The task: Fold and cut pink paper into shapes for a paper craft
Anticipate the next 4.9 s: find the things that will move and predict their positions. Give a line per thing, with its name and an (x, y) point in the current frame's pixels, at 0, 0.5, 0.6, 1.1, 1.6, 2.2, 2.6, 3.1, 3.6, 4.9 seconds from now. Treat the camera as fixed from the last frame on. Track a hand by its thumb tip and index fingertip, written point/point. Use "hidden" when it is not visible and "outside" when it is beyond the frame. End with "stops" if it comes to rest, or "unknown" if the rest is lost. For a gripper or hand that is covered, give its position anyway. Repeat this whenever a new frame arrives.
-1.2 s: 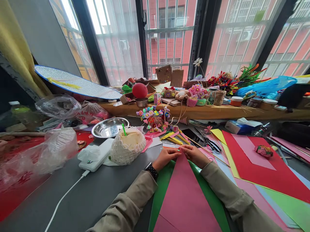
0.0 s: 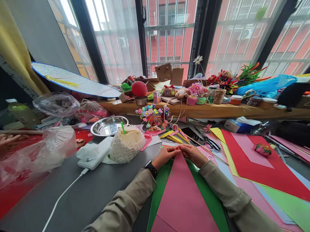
folded pink paper sheet: (182, 200) (182, 200) (182, 200) (182, 200) (182, 197) (188, 191) (188, 191) (189, 189) (190, 189) (188, 198)
left hand: (182, 151)/(181, 156) (182, 151)/(182, 157) (182, 151)/(181, 156) (182, 152)/(181, 158) (184, 157)/(182, 160) (183, 156)/(182, 159) (183, 156)/(182, 158) (184, 157)/(182, 159) (185, 158)/(182, 161) (184, 154)/(181, 158)
right hand: (180, 146)/(177, 149) (179, 147)/(177, 150) (178, 146)/(178, 149) (178, 147)/(180, 150) (186, 139)/(187, 143) (196, 134)/(194, 139) (194, 137)/(195, 140) (194, 136)/(197, 140) (198, 133)/(195, 135) (184, 141)/(186, 145)

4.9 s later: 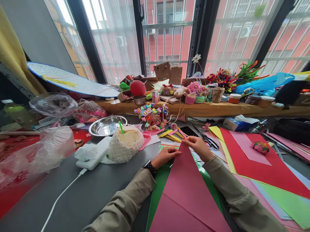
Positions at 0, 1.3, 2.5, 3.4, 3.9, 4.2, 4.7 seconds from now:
folded pink paper sheet: (186, 197) (188, 197) (186, 197) (185, 197) (186, 198) (189, 196) (191, 174)
left hand: (183, 153)/(180, 157) (182, 154)/(179, 159) (182, 152)/(178, 159) (181, 151)/(179, 159) (181, 150)/(177, 158) (175, 143)/(176, 149) (177, 147)/(178, 150)
right hand: (183, 140)/(185, 144) (177, 147)/(181, 152) (180, 144)/(177, 146) (181, 144)/(177, 145) (178, 146)/(177, 149) (179, 151)/(181, 156) (195, 134)/(195, 137)

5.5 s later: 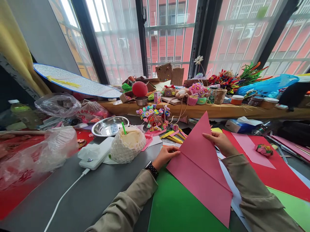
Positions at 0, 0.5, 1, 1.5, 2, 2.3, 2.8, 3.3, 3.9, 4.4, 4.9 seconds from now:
folded pink paper sheet: (201, 168) (195, 158) (188, 147) (189, 132) (187, 149) (191, 143) (190, 143) (189, 143) (189, 143) (196, 144) (195, 154)
left hand: (181, 153)/(182, 152) (176, 145)/(177, 146) (169, 140)/(169, 139) (173, 142)/(175, 141) (177, 147)/(177, 145) (181, 151)/(181, 149) (180, 150)/(181, 146) (180, 150)/(182, 148) (180, 150)/(182, 148) (173, 141)/(174, 138) (175, 145)/(175, 144)
right hand: (203, 134)/(202, 136) (203, 138)/(201, 139) (203, 150)/(201, 151) (202, 137)/(197, 134) (198, 136)/(194, 134) (201, 133)/(200, 125) (198, 135)/(197, 125) (196, 136)/(193, 126) (196, 136)/(195, 126) (203, 133)/(202, 124) (203, 138)/(198, 130)

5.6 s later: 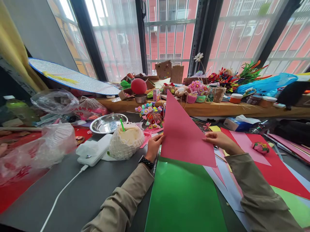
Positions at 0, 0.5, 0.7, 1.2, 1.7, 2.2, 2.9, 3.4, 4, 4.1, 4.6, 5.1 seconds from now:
folded pink paper sheet: (183, 139) (183, 137) (184, 137) (184, 137) (204, 177) (200, 191) (193, 187) (183, 192) (179, 195) (178, 196) (179, 193) (179, 192)
left hand: (166, 137)/(167, 135) (167, 137)/(167, 136) (167, 137)/(168, 136) (168, 139)/(168, 139) (201, 213)/(203, 216) (193, 215)/(192, 177) (188, 202)/(186, 173) (184, 187)/(188, 173) (183, 184)/(184, 163) (184, 188)/(185, 164) (183, 184)/(186, 164) (180, 180)/(186, 165)
right hand: (202, 139)/(204, 141) (206, 136)/(206, 137) (205, 135)/(206, 137) (207, 132)/(208, 134) (207, 146)/(206, 147) (195, 148)/(196, 147) (222, 172)/(211, 173) (198, 188)/(191, 160) (183, 188)/(178, 162) (181, 188)/(176, 163) (195, 187)/(188, 165) (198, 191)/(190, 169)

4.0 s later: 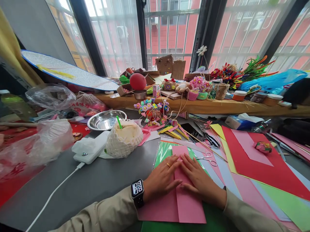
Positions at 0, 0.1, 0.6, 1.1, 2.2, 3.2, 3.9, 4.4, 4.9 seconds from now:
folded pink paper sheet: (177, 195) (177, 195) (177, 192) (177, 191) (177, 177) stops
left hand: (182, 184)/(183, 162) (183, 187)/(184, 163) (181, 183)/(185, 163) (178, 179)/(185, 164) (181, 171)/(181, 156) unknown
right hand: (181, 187)/(177, 160) (180, 187)/(175, 162) (193, 186)/(187, 164) (197, 190)/(189, 168) (208, 198)/(197, 180) (212, 197)/(195, 184) (210, 197)/(194, 186) (211, 198)/(194, 188) (200, 200)/(194, 190)

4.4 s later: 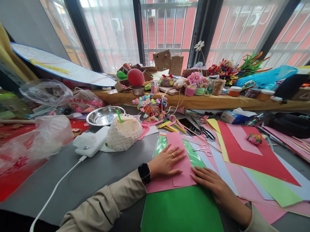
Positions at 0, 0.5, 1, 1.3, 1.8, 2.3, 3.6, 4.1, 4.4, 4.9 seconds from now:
right hand: (206, 184)/(191, 177) (196, 186)/(190, 178) (193, 185)/(187, 179) (195, 186)/(187, 180) (194, 186)/(186, 182) (196, 190)/(186, 185) (197, 193)/(186, 186) (197, 193)/(186, 186) (195, 192)/(187, 187) (212, 191)/(199, 180)

